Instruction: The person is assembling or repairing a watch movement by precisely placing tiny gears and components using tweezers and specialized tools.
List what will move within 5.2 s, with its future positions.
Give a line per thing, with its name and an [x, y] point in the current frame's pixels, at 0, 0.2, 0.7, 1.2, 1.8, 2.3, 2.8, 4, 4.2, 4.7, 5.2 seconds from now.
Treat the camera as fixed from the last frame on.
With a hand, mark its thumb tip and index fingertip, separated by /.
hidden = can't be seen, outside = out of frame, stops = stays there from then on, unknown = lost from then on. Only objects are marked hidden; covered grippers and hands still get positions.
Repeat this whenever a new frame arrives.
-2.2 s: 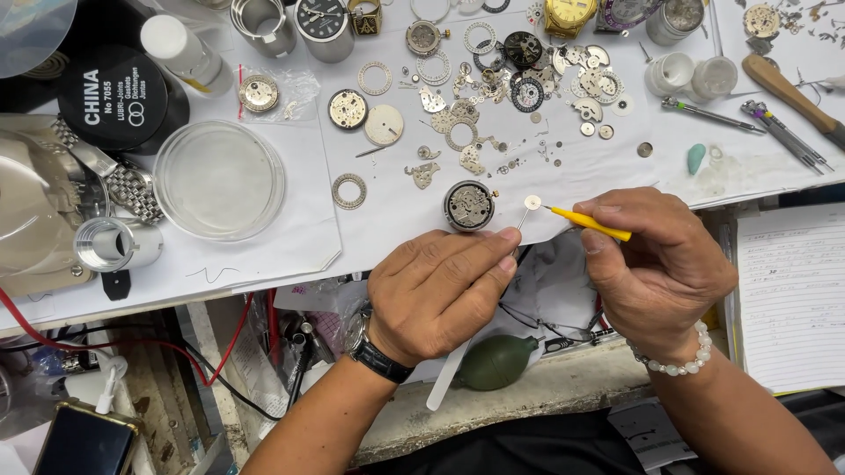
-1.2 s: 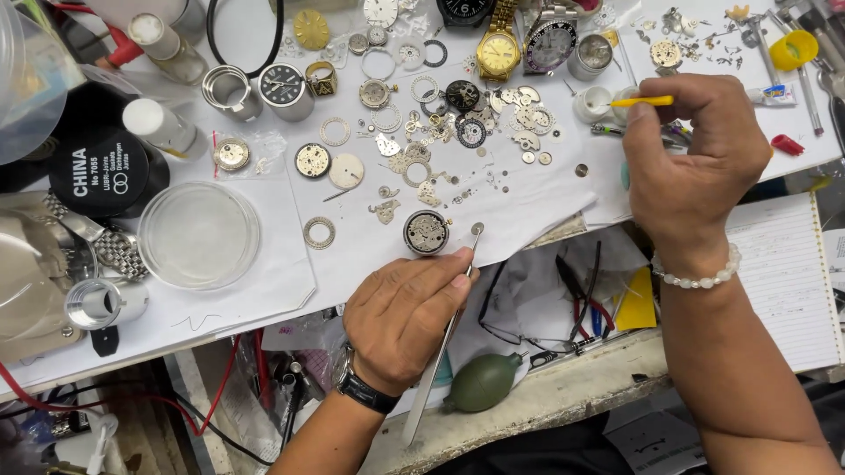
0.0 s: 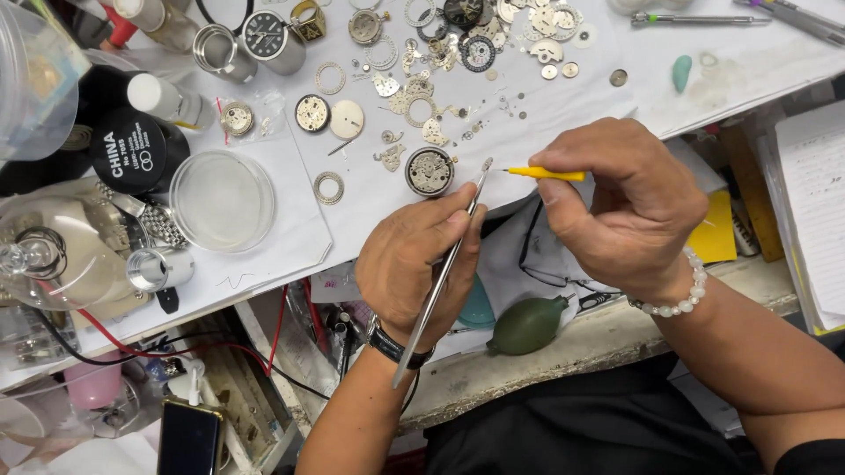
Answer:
yellow oiler pen: [544, 173] [539, 173] [533, 172] [532, 173] [689, 103] [722, 51] [688, 61] [680, 77] stops
steel tweezers: [440, 280] [440, 281] [444, 280] [443, 281] [444, 287] [490, 326] [586, 352] [603, 257] [651, 191] [603, 202] [598, 206]
small silver barrel wheel: [487, 164] [491, 164] [493, 164] [493, 164] [491, 166] [523, 185] [508, 210] [485, 169] [488, 145] [461, 170] [454, 169]
left hand: [479, 214]/[461, 223] [480, 213]/[462, 223] [481, 214]/[463, 225] [482, 214]/[464, 224] [484, 218]/[469, 226] [508, 247]/[513, 261] [550, 273]/[565, 275] [519, 212]/[533, 196] [499, 183]/[354, 117] [485, 168]/[315, 103] [470, 163]/[326, 100]
right hand: [543, 168]/[550, 159] [540, 165]/[547, 158] [537, 165]/[544, 157] [535, 168]/[541, 157] [677, 99]/[730, 91] [719, 56]/[758, 63] [702, 64]/[720, 68] [567, 230]/[582, 225] [595, 185]/[616, 169] [552, 192]/[571, 184] [543, 193]/[560, 186]

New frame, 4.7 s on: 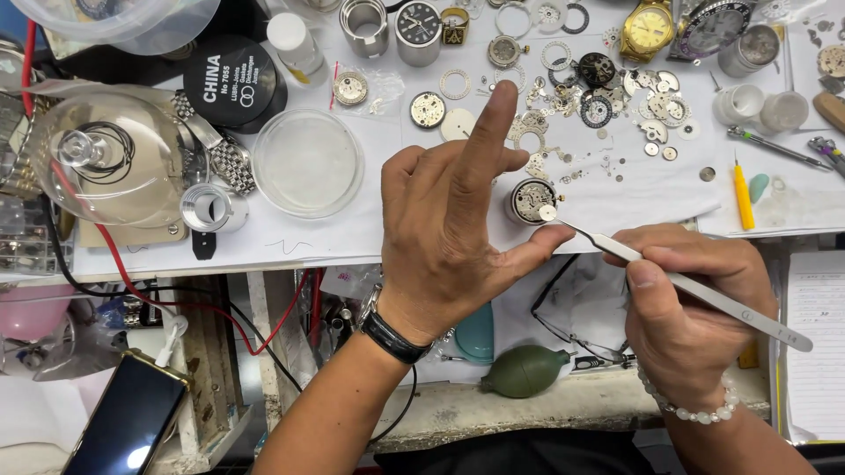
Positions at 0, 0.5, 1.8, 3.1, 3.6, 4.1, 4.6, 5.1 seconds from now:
steel tweezers: [684, 282] [678, 284] [817, 268] [667, 275] [652, 267] [630, 275] [664, 243] [630, 250]
watch movement in round holder: [533, 202] [532, 200] [557, 205] [557, 205] [537, 218] [534, 218] [543, 208] [542, 207]
small metal bridge plate: [537, 166] [537, 166] [537, 166] [537, 166] [537, 166] [541, 169] [579, 135] [573, 139]
left hand: [580, 219]/[496, 112] [569, 210]/[502, 113] [585, 232]/[518, 126] [568, 233]/[527, 122] [550, 223]/[517, 128] [552, 223]/[515, 127] [559, 216]/[515, 124] [587, 234]/[501, 117]
right hand: [636, 259]/[653, 257] [625, 257]/[642, 255] [757, 213]/[812, 205] [624, 250]/[644, 235] [614, 249]/[623, 226] [602, 267]/[601, 239] [628, 225]/[635, 206] [599, 236]/[598, 217]

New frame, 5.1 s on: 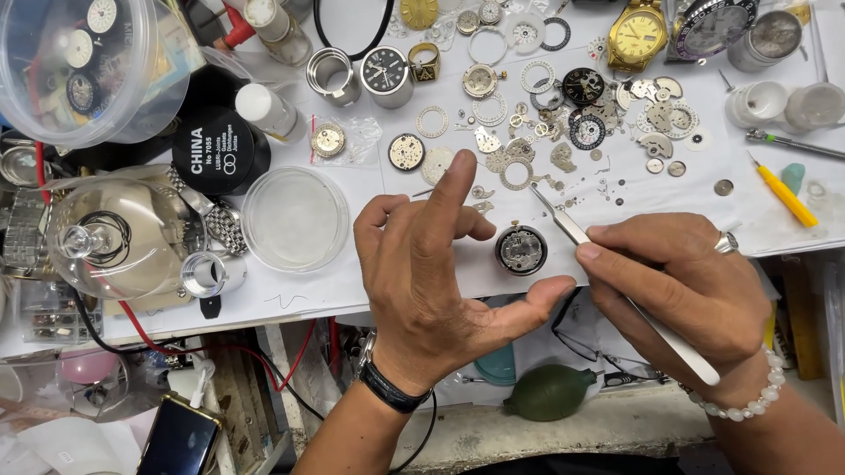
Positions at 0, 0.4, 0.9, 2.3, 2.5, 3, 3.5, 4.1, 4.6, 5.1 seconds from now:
steel tweezers: [626, 285] [618, 274] [678, 294] [643, 300] [718, 283] [756, 295] [757, 289] [709, 322] [693, 318] [689, 316]
left hand: [571, 276]/[458, 170] [567, 269]/[457, 171] [567, 271]/[458, 172] [540, 253]/[461, 179] [549, 258]/[456, 177] [535, 251]/[473, 170] [539, 264]/[475, 174] [540, 250]/[467, 174] stops
right hand: [592, 269]/[587, 251] [580, 254]/[579, 237] [618, 259]/[635, 248] [599, 265]/[603, 261] [643, 248]/[660, 242] [680, 259]/[690, 255] [685, 260]/[697, 254] [652, 290]/[669, 283] [638, 287]/[647, 281] [632, 286]/[644, 282]

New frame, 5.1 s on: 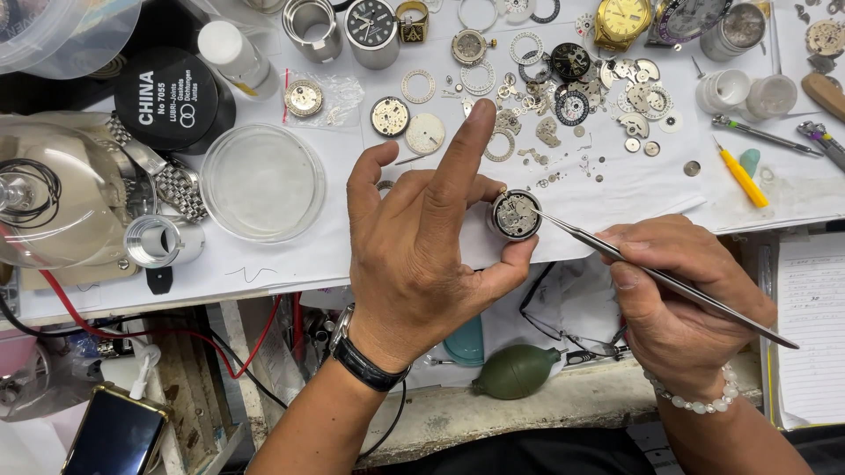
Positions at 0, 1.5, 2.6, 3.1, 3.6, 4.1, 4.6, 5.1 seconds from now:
steel tweezers: [667, 280] [670, 277] [675, 280] [652, 272] [644, 262] [633, 293] [629, 301] [639, 306]
tiny silver gear: hidden hidden hidden hidden [578, 166] [591, 177] [588, 195] [595, 194]
left hand: [525, 220]/[476, 126] [520, 221]/[477, 128] [522, 221]/[481, 127] [537, 204]/[467, 114] [557, 212]/[463, 108] [559, 220]/[463, 117] [560, 232]/[465, 129] [561, 238]/[467, 128]
right hand: [614, 253]/[626, 249] [617, 252]/[629, 248] [620, 254]/[630, 250] [622, 245]/[632, 234] [612, 242]/[611, 230] [610, 284]/[618, 274] [610, 293]/[613, 286] [615, 296]/[626, 283]

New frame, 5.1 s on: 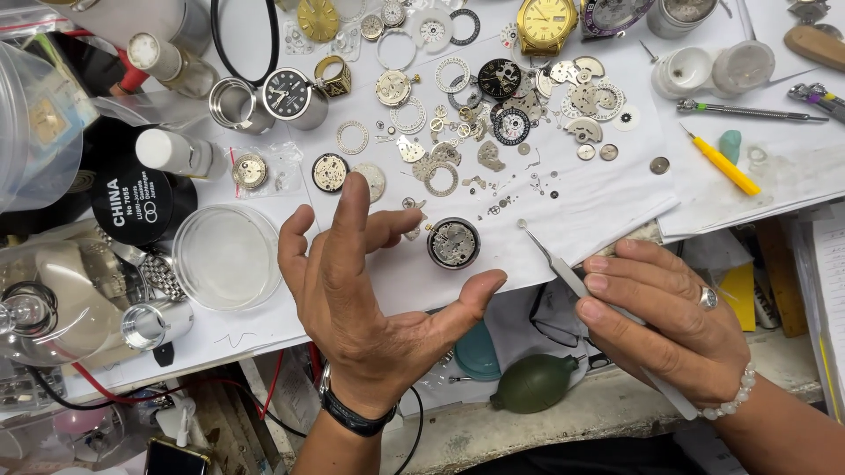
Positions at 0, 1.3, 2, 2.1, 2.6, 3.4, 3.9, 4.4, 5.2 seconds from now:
steel tweezers: [610, 323] [622, 357] [473, 330] [467, 314] [474, 295] [467, 290] stops
teal cleaning putty: [730, 145] [730, 145] [730, 145] [730, 145] hidden hidden [522, 256] [509, 261] [516, 260]
tiny silver gear: [522, 223] [547, 256] [529, 311] [520, 302] [522, 287] [495, 287] [485, 288] stops
left hand: [502, 269]/[357, 193] [536, 386]/[501, 330] [464, 341]/[461, 318] [457, 326]/[454, 306] [457, 291]/[453, 295] [439, 277]/[447, 292] [435, 277]/[447, 284] [440, 283]/[450, 284] [430, 278]/[450, 286]
right hand: [588, 313]/[590, 302] [594, 334]/[602, 344] [781, 204]/[786, 196] [762, 150]/[779, 134] [743, 183]/[750, 172] [570, 259]/[578, 243] [534, 253]/[531, 251] [524, 261]/[522, 257] [526, 255]/[525, 259]

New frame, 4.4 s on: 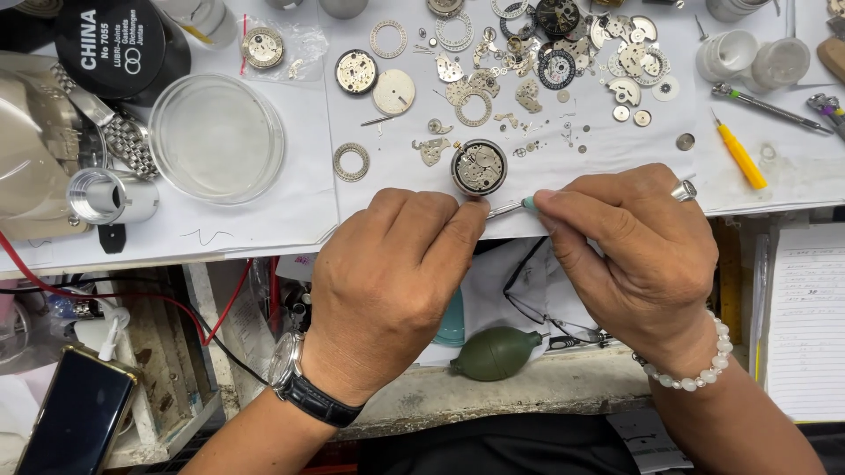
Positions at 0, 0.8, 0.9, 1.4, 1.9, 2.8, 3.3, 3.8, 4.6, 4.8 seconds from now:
teal cleaning putty: [528, 203] [535, 202] [527, 202] [538, 207] [535, 196] [545, 197] [525, 203] [533, 204] [558, 195] [547, 197]
right hand: [545, 204]/[546, 198] [547, 198]/[549, 200] [543, 198]/[542, 203] [554, 194]/[550, 202] [546, 193]/[544, 193] [562, 197]/[562, 192] [539, 198]/[535, 197] [543, 201]/[546, 200] [577, 193]/[577, 192] [564, 196]/[564, 192]

